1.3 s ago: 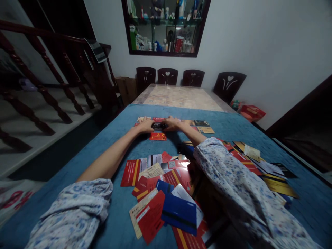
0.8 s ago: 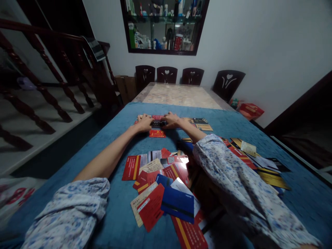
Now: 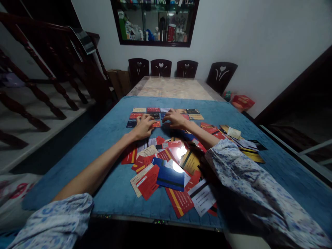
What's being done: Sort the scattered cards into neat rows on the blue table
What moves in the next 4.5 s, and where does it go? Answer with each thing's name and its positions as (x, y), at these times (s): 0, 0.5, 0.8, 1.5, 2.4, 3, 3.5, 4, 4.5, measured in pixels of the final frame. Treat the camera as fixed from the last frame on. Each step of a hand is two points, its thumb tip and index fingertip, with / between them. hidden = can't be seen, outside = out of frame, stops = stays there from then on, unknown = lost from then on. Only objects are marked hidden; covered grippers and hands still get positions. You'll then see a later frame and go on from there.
pile of mixed colored cards: (167, 173) (167, 173) (167, 173) (179, 171) (174, 162) (172, 151) (172, 149) (173, 148) (174, 147)
left hand: (154, 128)/(158, 124) (160, 139)/(165, 136) (167, 151)/(172, 147) (180, 217)/(198, 212) (176, 184)/(183, 179) (169, 157)/(171, 153) (170, 148)/(170, 144) (170, 146)/(171, 140) (178, 148)/(177, 140)
right hand: (165, 125)/(163, 124) (172, 136)/(169, 135) (175, 147)/(173, 145) (205, 223)/(186, 188) (184, 181)/(176, 161) (173, 157)/(168, 144) (170, 147)/(169, 138) (177, 139)/(175, 134) (183, 148)/(179, 138)

